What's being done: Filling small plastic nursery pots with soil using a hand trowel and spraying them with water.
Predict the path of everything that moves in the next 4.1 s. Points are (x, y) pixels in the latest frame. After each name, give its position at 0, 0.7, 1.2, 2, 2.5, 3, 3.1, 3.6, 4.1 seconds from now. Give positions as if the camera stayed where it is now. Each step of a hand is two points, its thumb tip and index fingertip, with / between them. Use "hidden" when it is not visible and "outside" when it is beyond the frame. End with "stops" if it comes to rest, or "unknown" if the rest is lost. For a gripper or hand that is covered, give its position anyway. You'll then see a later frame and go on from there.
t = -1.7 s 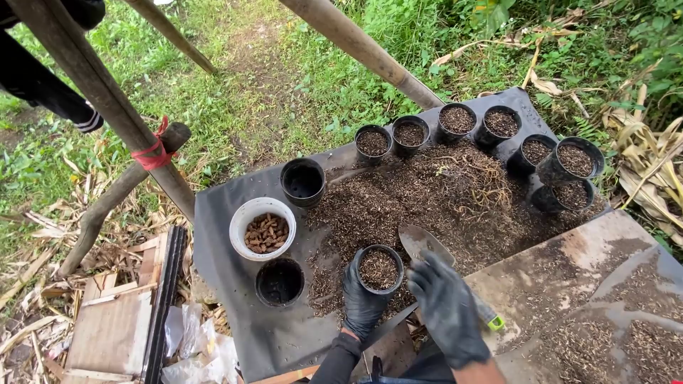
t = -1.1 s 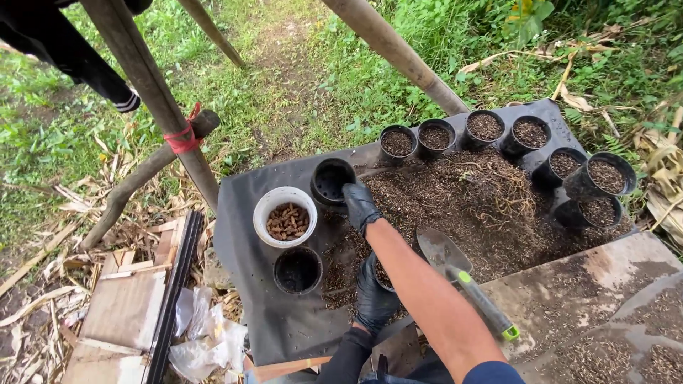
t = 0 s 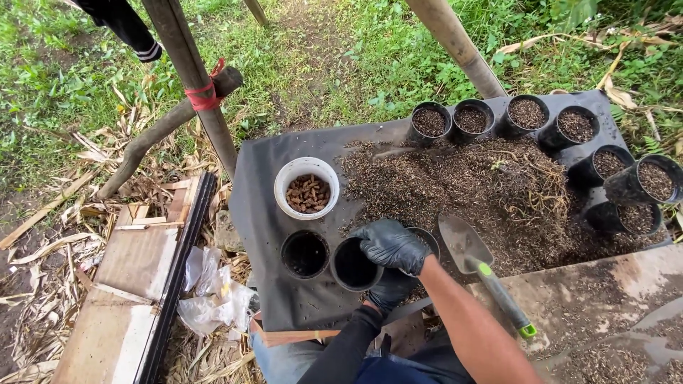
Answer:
black nursery pot filled with soil: (420, 246) (415, 247) (416, 251) (463, 145) (390, 124) (383, 121) stops
empty black nursery pot: (356, 263) (346, 250) stops
left hand: (383, 260)/(402, 248) (400, 253)/(395, 230) (430, 261)/(396, 229) (442, 155)/(416, 129) (370, 132)/(367, 120) (357, 137)/(354, 125) (360, 135)/(356, 123) (363, 137)/(355, 128) (370, 135)/(361, 125)
right hand: (359, 244)/(356, 245) (365, 246)/(370, 229) (445, 235)/(448, 219) (455, 160)/(473, 124) (398, 130)/(404, 117) (393, 129)/(396, 121) (391, 125)/(391, 120) (395, 122)/(386, 125) (385, 129)/(387, 130)

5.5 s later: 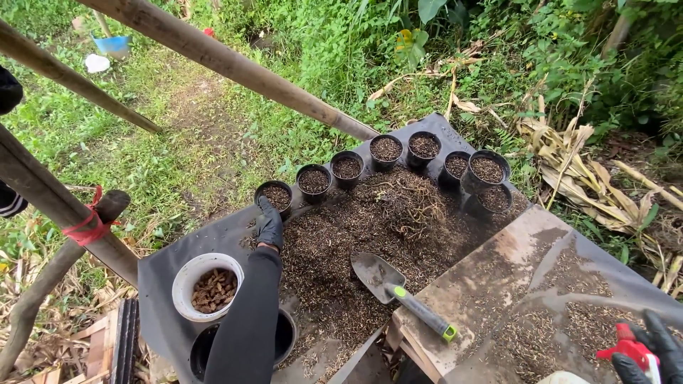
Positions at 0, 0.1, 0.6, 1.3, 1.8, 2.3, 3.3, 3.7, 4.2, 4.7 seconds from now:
white spray bottle with red trigger: (608, 375) (608, 371) (554, 376) (492, 364) (487, 364) (483, 361) (479, 359) (474, 365) (473, 362) (473, 356)
small red nozzle cap: (622, 330) (615, 320) (542, 312) (463, 302) (465, 306) (457, 300) (451, 299) (452, 311) (443, 299) (455, 298)
left hand: (261, 195)/(278, 214) (260, 195)/(272, 210) (267, 183)/(270, 189) (461, 299)/(486, 296) (467, 292)/(474, 302) (456, 287)/(462, 305) (449, 282)/(461, 295) (458, 293)/(460, 304) (449, 300)/(453, 300) (455, 294)/(465, 294)

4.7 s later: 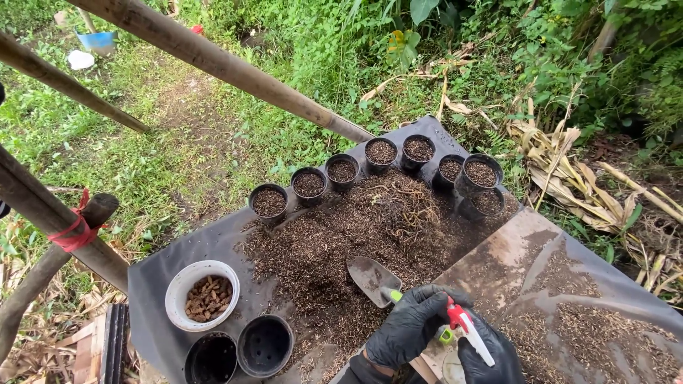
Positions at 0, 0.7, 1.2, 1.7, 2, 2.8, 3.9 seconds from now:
white spray bottle with red trigger: (465, 357) (466, 355) (467, 354) (477, 354) (479, 356) (483, 374) (485, 363)
small red nozzle cap: (448, 301) (449, 304) (449, 306) (457, 302) hidden hidden (346, 306)
left hand: (448, 297)/(458, 297) (455, 292)/(462, 297) (448, 297)/(460, 299) (456, 305)/(468, 296) (470, 292)/(476, 302) (474, 306)/(482, 313) (355, 299)/(361, 296)
right hand: (469, 346)/(456, 305) (472, 346)/(458, 310) (473, 347)/(461, 312) (478, 347)/(474, 312) (480, 345)/(474, 313) (474, 339)/(471, 327) (482, 357)/(484, 310)

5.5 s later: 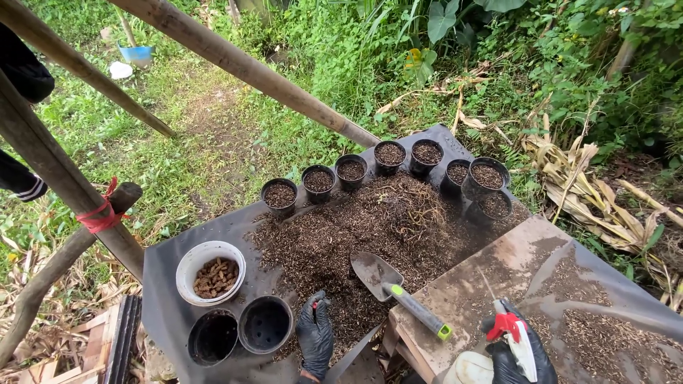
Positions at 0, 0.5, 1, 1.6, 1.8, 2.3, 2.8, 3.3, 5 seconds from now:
white spray bottle with red trigger: hidden hidden (496, 360) (483, 349) stops

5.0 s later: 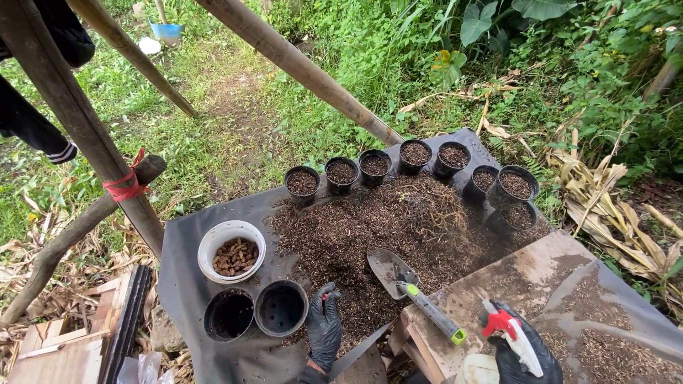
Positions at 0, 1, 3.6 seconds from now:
right hand: (494, 339)/(502, 310) (502, 336)/(509, 310) (509, 333)/(505, 312)

